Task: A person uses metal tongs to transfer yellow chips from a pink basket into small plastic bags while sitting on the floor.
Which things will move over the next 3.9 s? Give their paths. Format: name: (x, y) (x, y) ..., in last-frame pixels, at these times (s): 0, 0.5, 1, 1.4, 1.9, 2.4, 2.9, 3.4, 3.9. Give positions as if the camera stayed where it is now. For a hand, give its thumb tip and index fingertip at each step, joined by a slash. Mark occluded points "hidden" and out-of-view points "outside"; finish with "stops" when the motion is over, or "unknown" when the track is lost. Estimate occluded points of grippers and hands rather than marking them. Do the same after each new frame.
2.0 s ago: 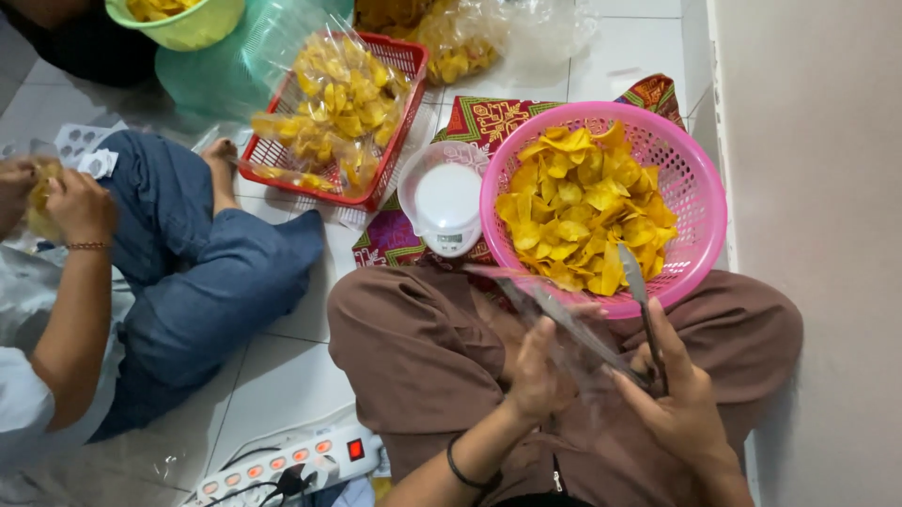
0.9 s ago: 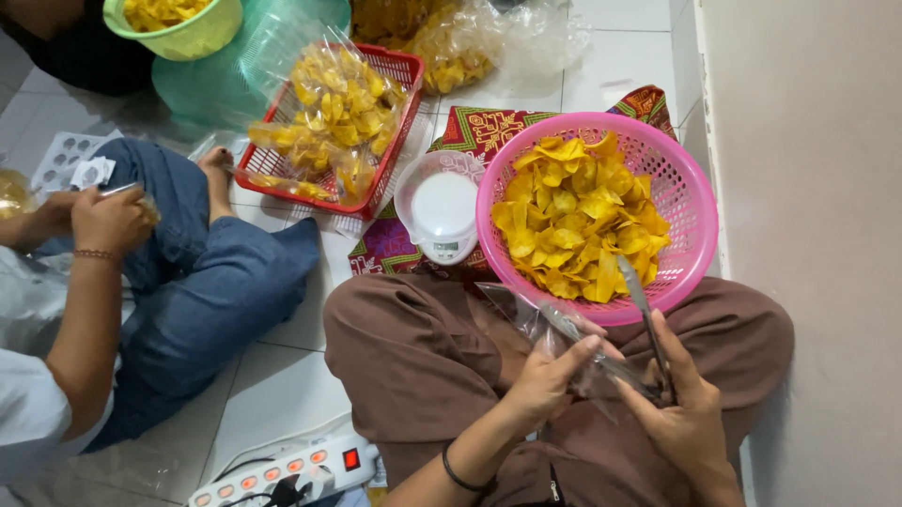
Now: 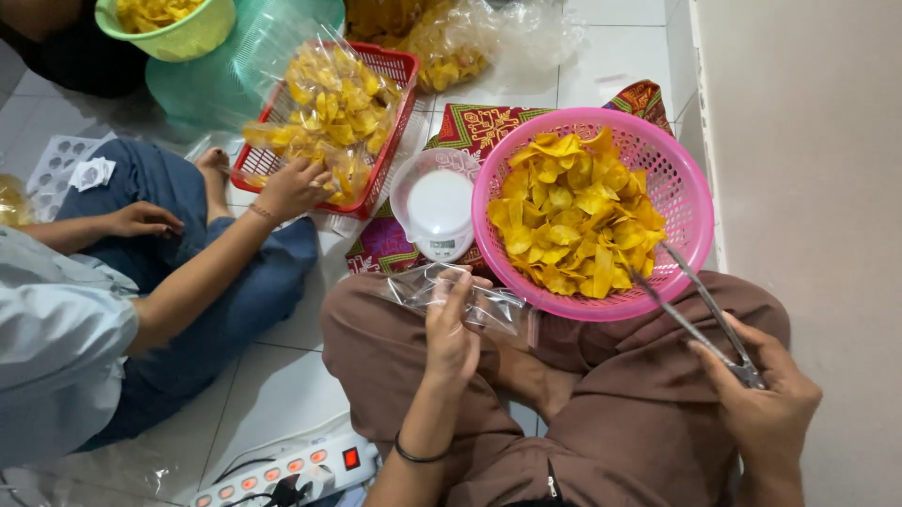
metal tongs: (700, 321) (675, 297) (692, 260) (617, 238) (622, 243) (621, 248) (653, 258) (620, 277) (707, 258)
small clear plastic bag: (462, 300) (467, 307) (470, 304) (482, 287) (540, 251) (530, 250) (537, 247) (529, 250) (525, 243)
left hand: (464, 280)/(463, 271) (467, 286)/(465, 279) (469, 284)/(469, 271) (479, 265)/(479, 259) (518, 226)/(520, 217) (509, 225)/(513, 214) (517, 227)/(522, 218) (502, 220)/(505, 209) (499, 214)/(503, 203)
right hand: (701, 353)/(729, 322) (667, 325)/(708, 298) (676, 281)/(728, 259) (613, 239)/(645, 204) (598, 257)/(637, 210) (603, 256)/(631, 212) (616, 257)/(627, 240) (606, 284)/(629, 239) (659, 258)/(679, 232)

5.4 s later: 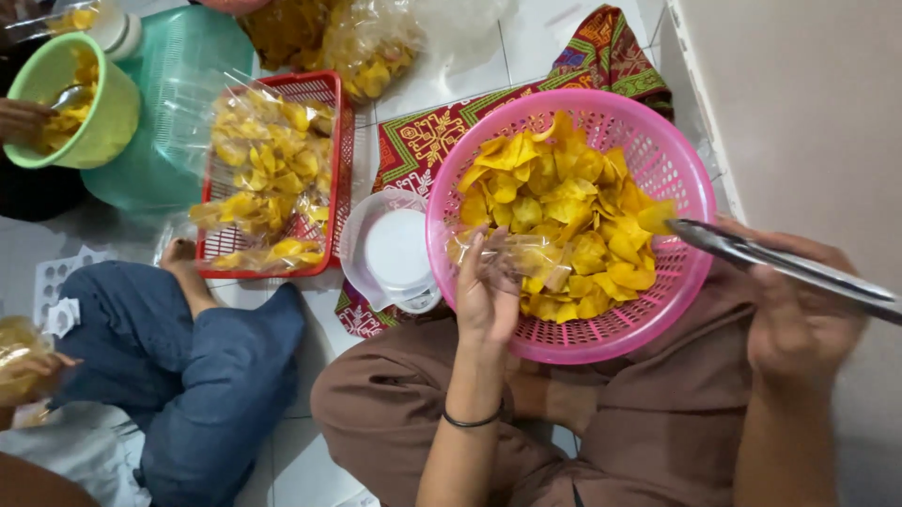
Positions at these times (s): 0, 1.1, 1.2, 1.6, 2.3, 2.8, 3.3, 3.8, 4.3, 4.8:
metal tongs: (782, 268) (706, 350) (699, 347) (747, 347) (757, 410) (822, 275) (633, 232) (710, 206) (794, 180) (767, 215)
small clear plastic bag: (507, 258) (571, 279) (578, 282) (612, 276) (621, 370) (556, 286) (494, 260) (534, 253) (562, 222) (552, 227)
yellow chip: (657, 217) hidden hidden (601, 257) (565, 357) (493, 311) (474, 281) (495, 275) (517, 268) (514, 270)
yellow chip: hidden hidden hidden hidden hidden hidden hidden (593, 201) (704, 172) (657, 206)
left hand: (477, 244)/(482, 228) (573, 279)/(596, 244) (585, 287)/(606, 262) (563, 293)/(583, 267) (591, 349)/(575, 300) (519, 313)/(492, 292) (500, 280)/(485, 266) (514, 278)/(507, 275) (535, 274)/(513, 259) (536, 268)/(507, 253)
right hand: (754, 276)/(771, 245) (656, 359)/(654, 327) (651, 361)/(646, 319) (684, 350)/(708, 291) (768, 445)/(756, 402) (843, 323)/(855, 221) (591, 251)/(597, 208) (680, 216)/(691, 188) (844, 202)/(828, 167) (822, 239)/(837, 196)

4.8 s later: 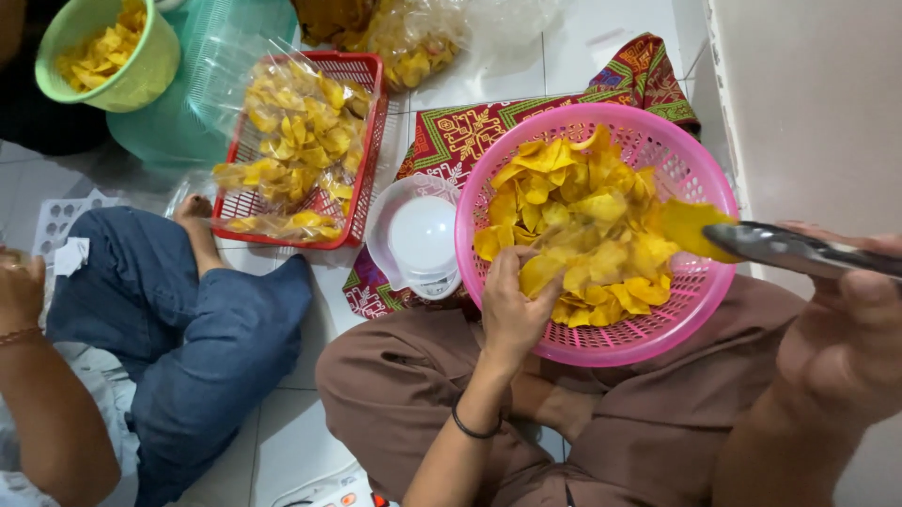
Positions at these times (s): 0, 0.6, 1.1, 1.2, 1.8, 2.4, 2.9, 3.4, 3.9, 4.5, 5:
metal tongs: (806, 252) (790, 240) (650, 215) (650, 222) (663, 218) (636, 217) (657, 220) (649, 219) (666, 214) (728, 191) (691, 194)
small clear plastic bag: (585, 237) (588, 240) (568, 242) (572, 238) (581, 243) (587, 246) (588, 250) (588, 249) (585, 253) (569, 238) (537, 233)
yellow chip: (540, 273) (541, 274) (529, 277) (530, 276) (538, 278) (542, 277) (540, 280) (539, 280) (535, 282) (529, 277) (514, 276)
yellow chip: (696, 230) (608, 257) hidden hidden hidden hidden hidden hidden hidden hidden hidden
left hand: (563, 274)/(535, 256) (560, 282)/(536, 256) (555, 274)/(529, 256) (554, 273)/(529, 255) (561, 277)/(537, 254) (564, 278)/(542, 255) (561, 282)/(539, 255) (561, 286)/(540, 256) (556, 282)/(536, 258) (550, 275)/(533, 257) (541, 278)/(528, 256)
right hand: (858, 282)/(879, 243) (803, 273)/(852, 218) (628, 233)/(643, 186) (625, 246)/(631, 201) (635, 240)/(644, 198) (604, 247)/(623, 198) (618, 241)/(637, 186) (608, 254)/(623, 199) (643, 224)/(647, 200) (709, 194)/(731, 169) (659, 205)/(700, 161)

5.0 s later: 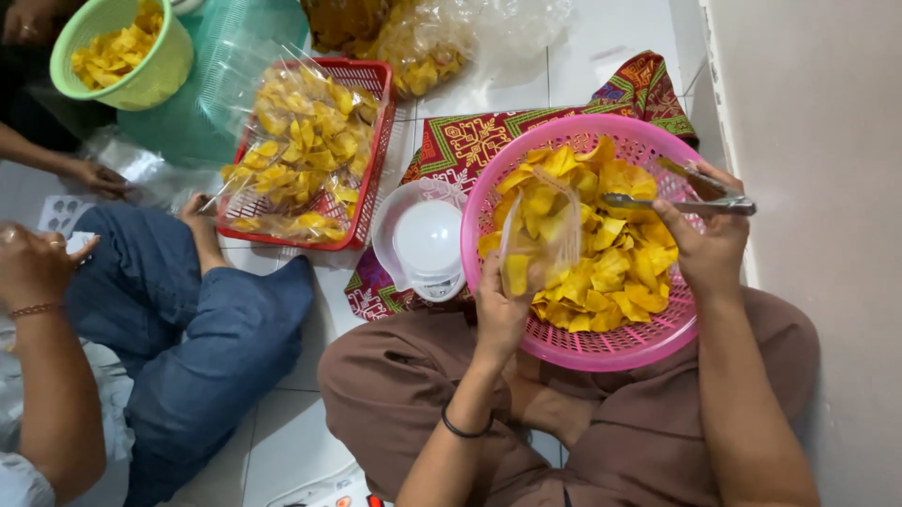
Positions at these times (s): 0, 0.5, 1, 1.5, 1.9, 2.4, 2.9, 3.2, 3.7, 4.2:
metal tongs: (686, 197) (651, 185) (720, 236) (690, 242) (685, 261) (679, 260) (701, 238) (685, 236) (730, 242) (882, 238)
small clear plastic bag: (538, 232) (549, 224) (552, 222) (552, 220) (561, 244) (548, 243) (536, 219) (543, 222) (585, 227) (590, 231)
yellow chip: (516, 273) (521, 267) (518, 267) (519, 264) (522, 280) (514, 278) (510, 265) (514, 268) (536, 267) (545, 266)
right hand: (656, 207)/(695, 166) (619, 201)/(629, 168) (704, 244)/(732, 213) (664, 255)/(702, 220) (630, 265)/(678, 225) (621, 257)/(673, 222) (672, 244)/(732, 211) (648, 246)/(704, 205) (697, 237)/(717, 222) outside

